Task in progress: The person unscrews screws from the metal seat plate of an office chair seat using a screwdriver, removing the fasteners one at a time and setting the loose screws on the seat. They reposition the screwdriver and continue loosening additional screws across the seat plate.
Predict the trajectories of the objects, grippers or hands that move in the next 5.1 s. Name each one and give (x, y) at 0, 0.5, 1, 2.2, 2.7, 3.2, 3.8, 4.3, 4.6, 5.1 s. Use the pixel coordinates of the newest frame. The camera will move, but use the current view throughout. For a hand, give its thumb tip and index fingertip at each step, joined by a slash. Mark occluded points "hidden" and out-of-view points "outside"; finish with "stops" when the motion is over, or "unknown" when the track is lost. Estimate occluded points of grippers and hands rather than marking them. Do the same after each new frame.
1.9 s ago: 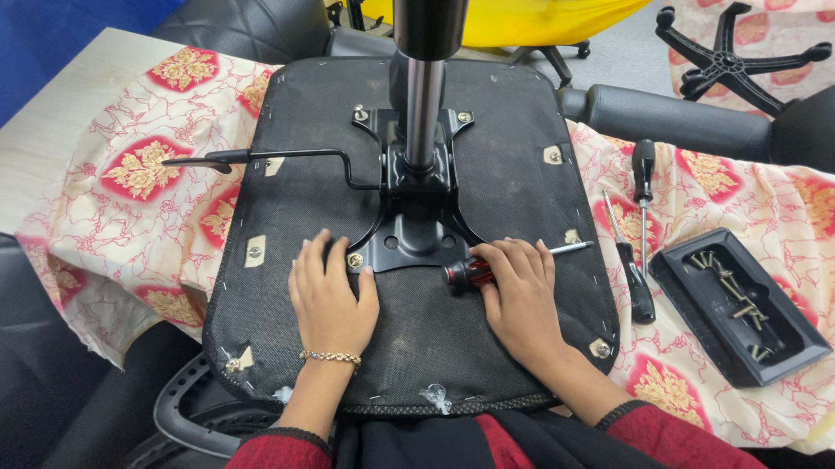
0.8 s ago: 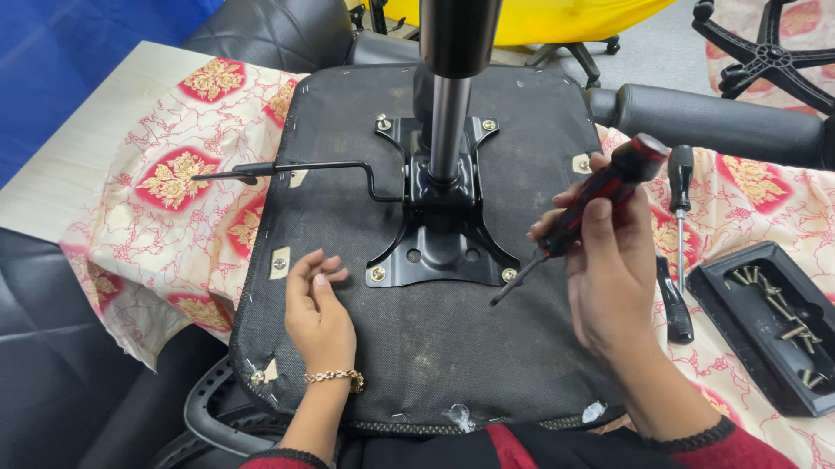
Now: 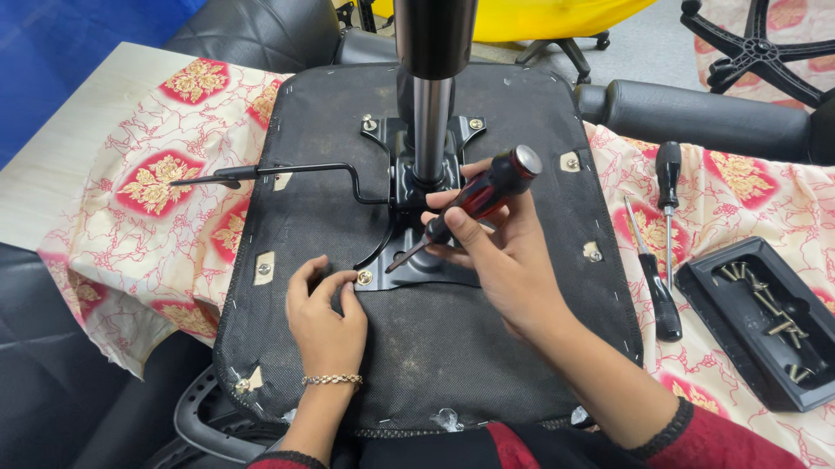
red and black screwdriver: (467, 208) (428, 227) (384, 221) (363, 213) (347, 207) (348, 211) (360, 215) (353, 217) (346, 218) (343, 212)
left hand: (349, 285)/(352, 276) (347, 288)/(354, 280) (320, 281)/(325, 253) (393, 228)/(373, 163) (367, 224)/(345, 175) (360, 219)/(354, 174) (374, 226)/(358, 180) (393, 232)/(374, 191) (360, 230)/(382, 167) (375, 224)/(360, 183)
right hand: (454, 216)/(469, 175) (411, 252)/(427, 204) (367, 249)/(373, 198) (353, 252)/(355, 222) (336, 254)/(338, 203) (354, 252)/(351, 193) (346, 265)/(344, 205) (349, 270)/(340, 215) (358, 246)/(356, 199) (345, 243)/(352, 190)

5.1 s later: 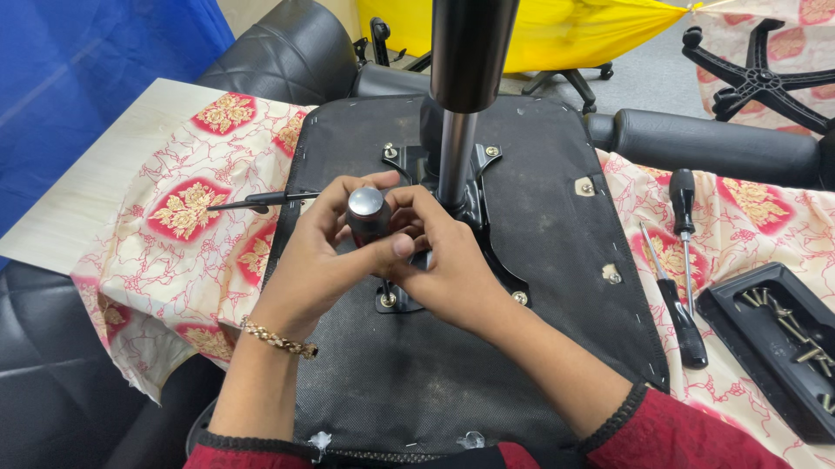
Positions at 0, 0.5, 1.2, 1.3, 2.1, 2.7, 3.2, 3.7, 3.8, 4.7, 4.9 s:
red and black screwdriver: (372, 233) (372, 233) (362, 236) (355, 234) (376, 224) (374, 226) (383, 222) (388, 221) (385, 220) (372, 228) (369, 227)
left hand: (406, 244)/(388, 204) (399, 251)/(373, 209) (409, 250)/(388, 201) (403, 246)/(388, 196) (378, 239)/(388, 183) (368, 239)/(384, 177) (388, 239)/(389, 172) (382, 232)/(374, 160) (381, 224)/(385, 169) (408, 236)/(363, 196) (389, 238)/(392, 172)
right hand: (374, 264)/(380, 211) (374, 266)/(375, 226) (379, 270)/(370, 213) (386, 267)/(364, 214) (385, 256)/(373, 219) (378, 256)/(371, 213) (383, 241)/(390, 193) (378, 243)/(378, 191) (376, 241)/(381, 193) (376, 265)/(369, 208) (371, 254)/(374, 192)

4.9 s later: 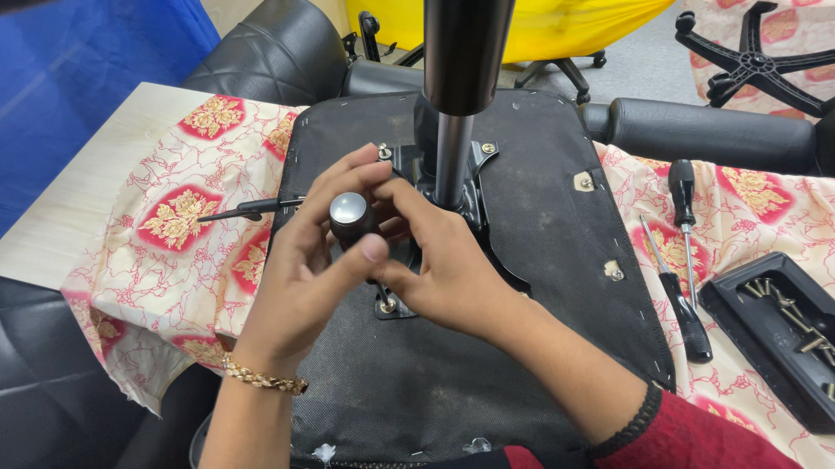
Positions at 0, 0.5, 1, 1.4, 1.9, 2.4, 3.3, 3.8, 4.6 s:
red and black screwdriver: (359, 238) (378, 234) (377, 231) (364, 239) (381, 234) (384, 231) (366, 233) (371, 227) (387, 237)
left hand: (379, 250)/(380, 181) (392, 241)/(377, 183) (378, 269)/(363, 186) (390, 281)/(381, 230) (384, 271)/(374, 226) (389, 269)/(374, 214) (372, 258)/(372, 212) (387, 263)/(389, 218) (391, 272)/(375, 228)
right hand: (363, 265)/(363, 202) (362, 269)/(363, 201) (378, 250)/(360, 170) (358, 259)/(364, 190) (351, 256)/(351, 202) (357, 250)/(351, 187) (373, 232)/(343, 169) (376, 236)/(352, 164) (356, 260)/(354, 193)

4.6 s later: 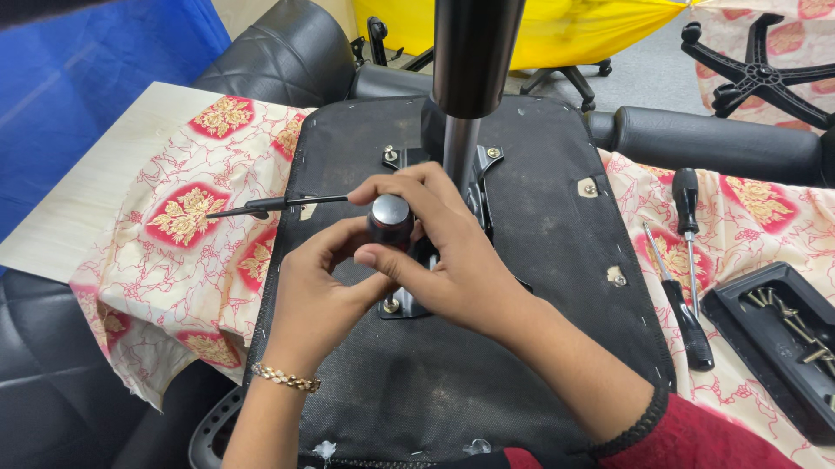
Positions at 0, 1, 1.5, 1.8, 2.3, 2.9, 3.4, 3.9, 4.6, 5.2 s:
red and black screwdriver: (390, 238) (379, 230) (380, 227) (384, 238) (385, 238) (385, 239) (375, 238) (368, 234) (369, 239) (376, 235)
left hand: (393, 273)/(378, 229) (387, 254)/(380, 208) (390, 261)/(391, 213) (388, 272)/(385, 225) (388, 270)/(378, 226) (392, 274)/(385, 224) (382, 271)/(373, 233) (378, 259)/(368, 223) (387, 260)/(379, 220) (394, 262)/(386, 223)
right hand: (359, 259)/(358, 194) (373, 249)/(365, 183) (370, 247)/(360, 170) (350, 262)/(354, 194) (353, 255)/(359, 193) (351, 258)/(357, 191) (355, 269)/(355, 187) (362, 258)/(355, 182) (360, 250)/(341, 187) (360, 247)/(348, 199)

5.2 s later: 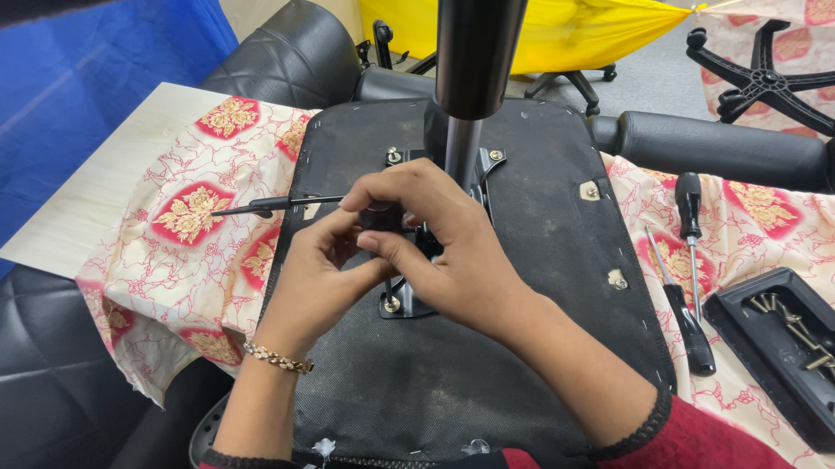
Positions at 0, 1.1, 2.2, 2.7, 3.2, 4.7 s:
red and black screwdriver: (382, 231) (366, 243) (425, 218) (434, 219) (441, 217) (619, 215)
brass screw with washer: (391, 305) (389, 305) (399, 293) (356, 296) (341, 309) (341, 309)
left hand: (399, 259)/(392, 220) (393, 281)/(391, 236) (396, 300)/(396, 286) (353, 306)/(354, 296) (341, 320)/(338, 287) (518, 305)/(512, 297)
right hand: (366, 242)/(356, 194) (364, 267)/(333, 189) (428, 213)/(433, 147) (436, 209)/(446, 146) (444, 209)/(448, 166) (596, 224)/(646, 174)

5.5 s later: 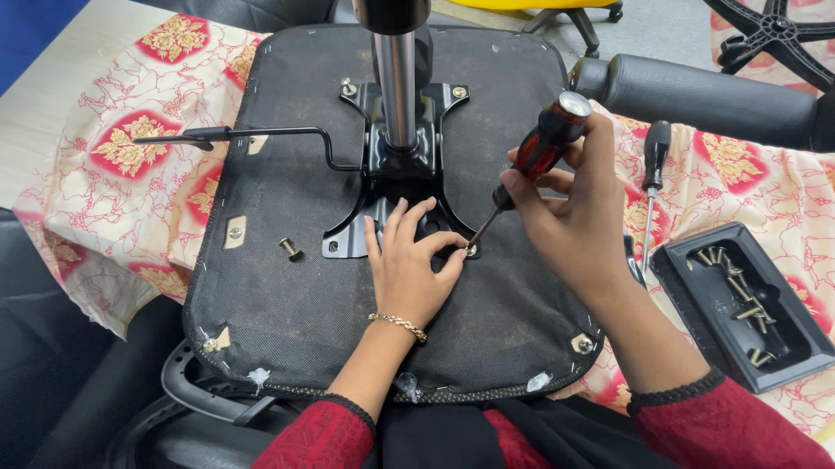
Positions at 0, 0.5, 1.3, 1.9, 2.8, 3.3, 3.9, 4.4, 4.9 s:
red and black screwdriver: (531, 165) (512, 173) (509, 158) (491, 155) (489, 158) (499, 155) (493, 157) (482, 163) (485, 170)
right hand: (511, 169)/(557, 124) (480, 188)/(513, 138) (502, 165)/(535, 81) (487, 161)/(495, 79) (469, 155)/(484, 87) (484, 157)/(501, 90) (470, 155)/(488, 94) (466, 154)/(467, 102) (458, 174)/(475, 112)

